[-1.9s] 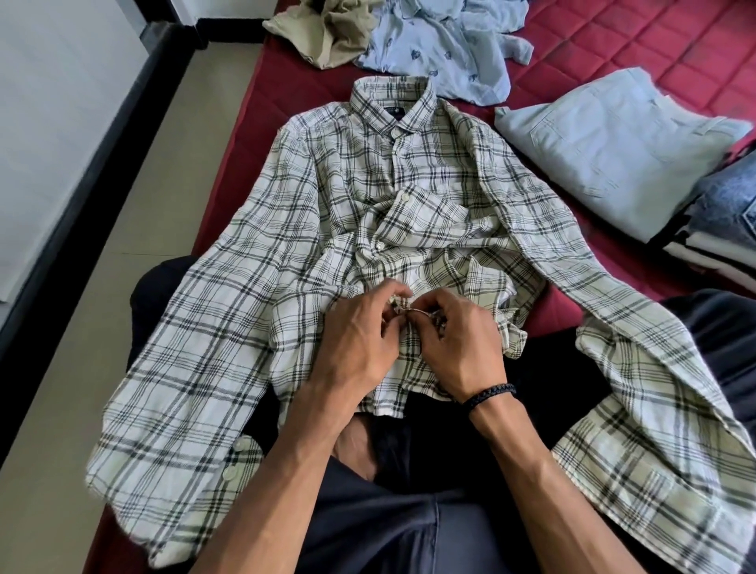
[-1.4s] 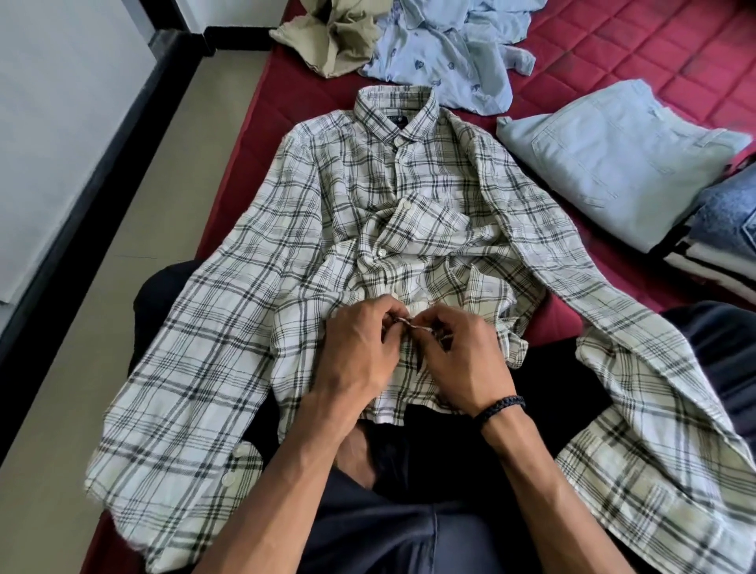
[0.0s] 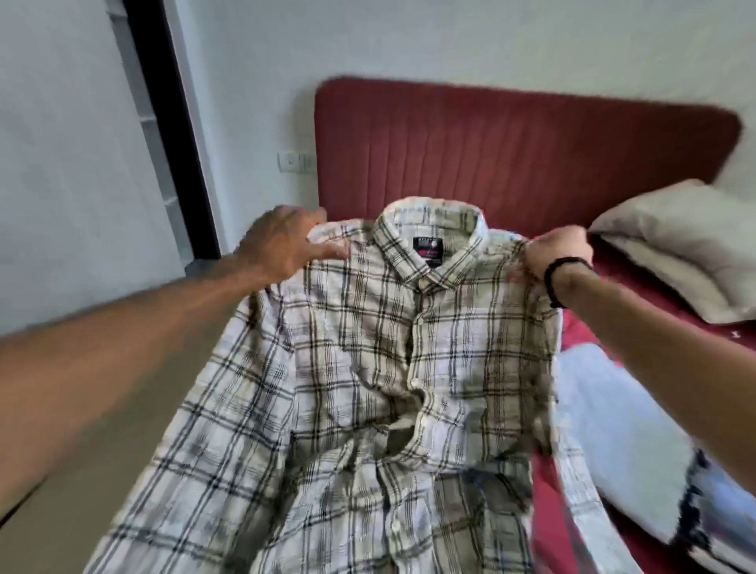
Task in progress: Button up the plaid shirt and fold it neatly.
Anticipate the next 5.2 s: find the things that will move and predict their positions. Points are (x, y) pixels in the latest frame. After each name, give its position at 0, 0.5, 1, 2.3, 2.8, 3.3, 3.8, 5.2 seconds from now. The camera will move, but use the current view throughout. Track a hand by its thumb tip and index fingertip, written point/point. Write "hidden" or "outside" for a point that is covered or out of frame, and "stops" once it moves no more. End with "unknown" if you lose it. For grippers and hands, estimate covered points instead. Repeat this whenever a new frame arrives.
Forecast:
white and black plaid shirt: (408, 414) (424, 212) (481, 143) (538, 332) (389, 428) (408, 458) (389, 450) (423, 442)
right hand: (531, 248)/(538, 247) outside unknown

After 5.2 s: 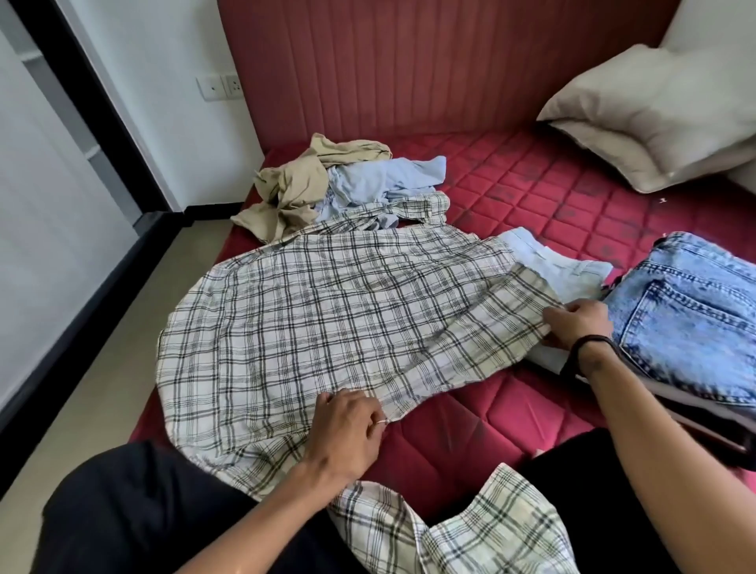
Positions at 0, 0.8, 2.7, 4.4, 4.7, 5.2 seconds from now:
white and black plaid shirt: (348, 320) (376, 336) hidden (301, 314) (323, 292) (328, 291)
left hand: (387, 421)/(385, 420) (174, 452)/(204, 427) unknown
right hand: (539, 317)/(551, 328) (537, 387)/(524, 381) unknown

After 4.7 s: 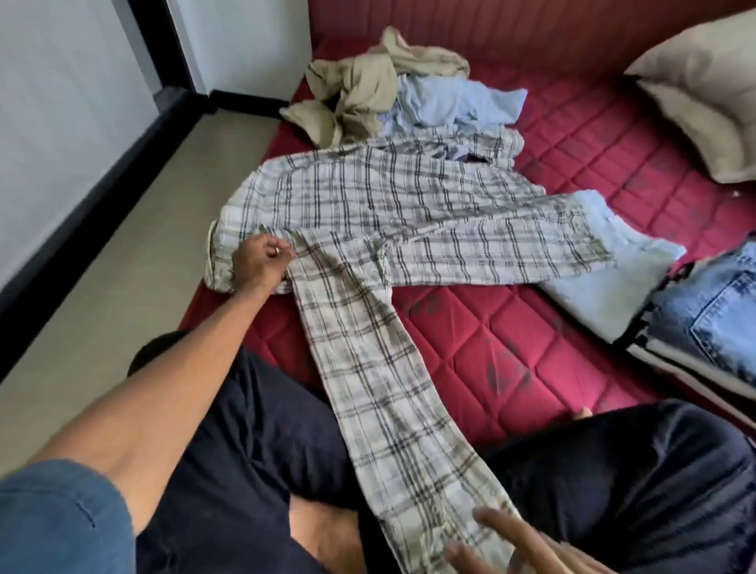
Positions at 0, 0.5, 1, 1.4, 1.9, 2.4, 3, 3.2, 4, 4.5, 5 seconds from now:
white and black plaid shirt: (384, 225) (405, 223) (396, 238) (401, 229) (402, 231) (402, 225) (383, 264) (381, 270) (398, 260) (397, 294) (391, 294)
left hand: (293, 251)/(287, 249) (276, 221)/(286, 251) (326, 232)/(289, 233) (399, 262)/(391, 234) (387, 296)/(374, 259) (240, 286)/(314, 265) (259, 224)/(253, 225) (282, 210)/(253, 200) (273, 190)/(271, 190) (229, 314)/(220, 308) (278, 304)/(260, 298)
right hand: (628, 564)/(568, 537) (620, 183)/(612, 182) (559, 252)/(572, 243) (504, 283)/(504, 254) (546, 294)/(525, 258) (578, 274)/(544, 260) (542, 273)/(535, 277) (502, 215)/(491, 207) (608, 210)/(592, 202) (596, 314)/(582, 313) (463, 228)/(472, 220)

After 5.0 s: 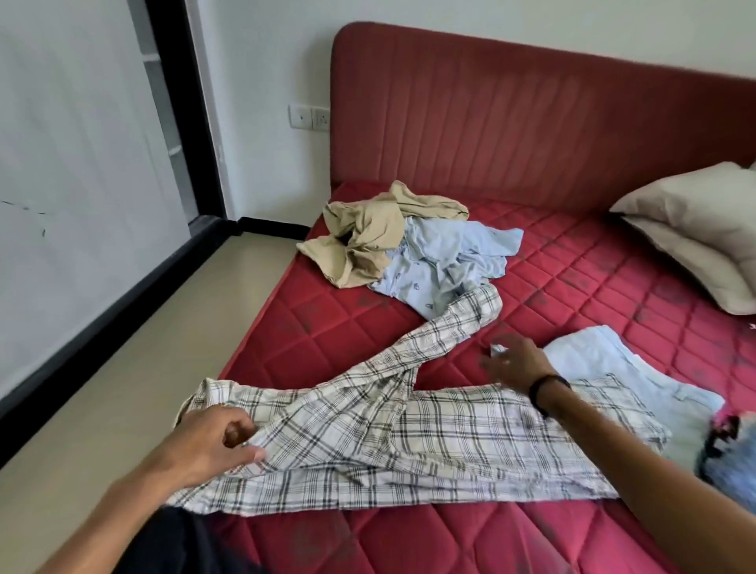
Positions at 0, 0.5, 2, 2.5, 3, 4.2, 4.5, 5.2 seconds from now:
white and black plaid shirt: (402, 440) (403, 442) (409, 445) (408, 449) (405, 445) (400, 443) (401, 443) (381, 451)
left hand: (271, 459)/(252, 447) (273, 477)/(245, 459) (437, 454)/(417, 406) (435, 446)/(418, 401) (437, 450)/(418, 403) (435, 451)/(417, 403) (438, 452)/(417, 402) (473, 378)/(523, 404)
right hand: (481, 363)/(489, 353) (479, 312)/(476, 311) (627, 418)/(648, 436) (619, 403)/(647, 431) (613, 430)/(637, 445) (603, 411)/(645, 436) (611, 418)/(642, 438) (500, 431)/(508, 412)

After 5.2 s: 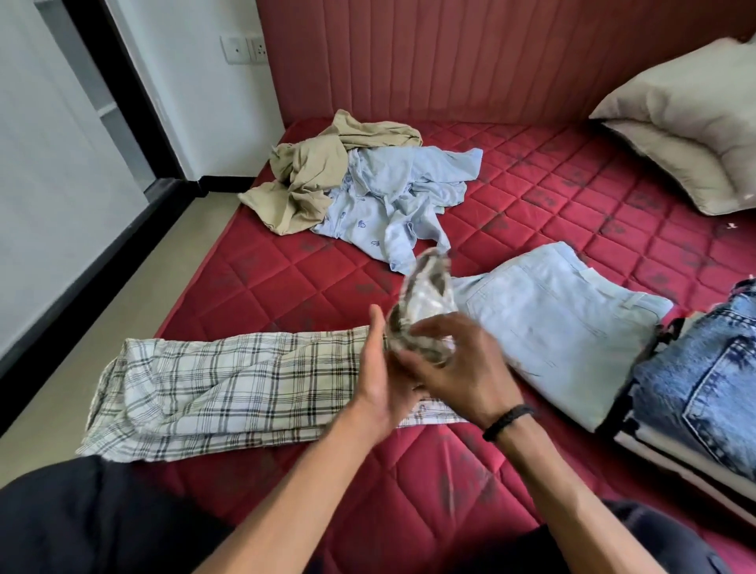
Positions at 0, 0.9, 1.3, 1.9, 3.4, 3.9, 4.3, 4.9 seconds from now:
white and black plaid shirt: (289, 385) (295, 381) (288, 384) (295, 382) (288, 386) (233, 383) (163, 381) (185, 401)
left hand: (380, 304)/(438, 325) (369, 337)/(351, 356) (366, 296)/(346, 331) (361, 363)/(360, 373) (372, 360)/(353, 329) (243, 285)/(295, 319) (139, 360)/(148, 360) (202, 355)/(185, 331)
right hand: (402, 353)/(412, 334) (381, 358)/(395, 324) (400, 345)/(391, 340) (381, 331)/(388, 332) (395, 346)/(422, 317) (314, 313)/(326, 295) (174, 353)/(189, 330) (203, 384)/(210, 349)

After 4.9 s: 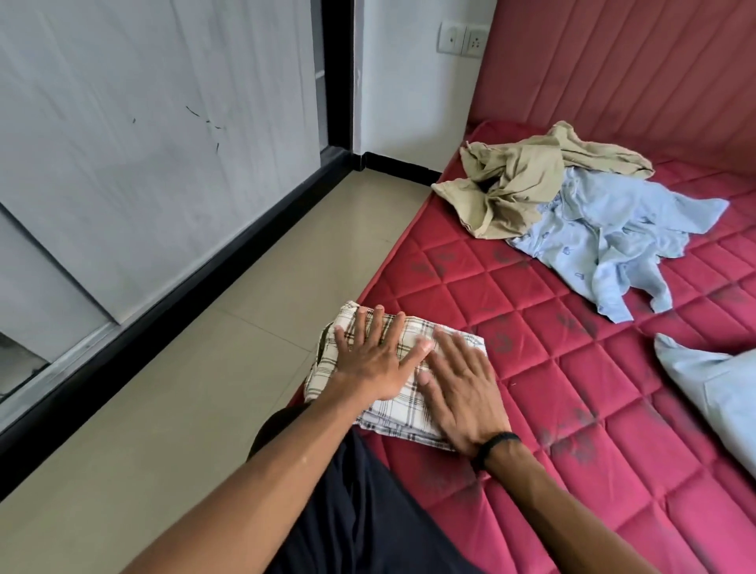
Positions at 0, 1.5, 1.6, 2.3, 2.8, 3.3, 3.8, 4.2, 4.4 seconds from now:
white and black plaid shirt: (396, 379) (582, 503) (585, 503) (572, 496) (589, 503) outside outside outside outside
left hand: (425, 343)/(399, 311) (539, 438)/(516, 455) (538, 422)/(518, 430) (531, 501)/(541, 522) (582, 469)/(505, 460) outside outside outside outside
right hand: (424, 372)/(425, 337) (623, 444)/(624, 452) (641, 434)/(640, 441) (635, 444)/(639, 460) (620, 444)/(601, 446) outside unknown

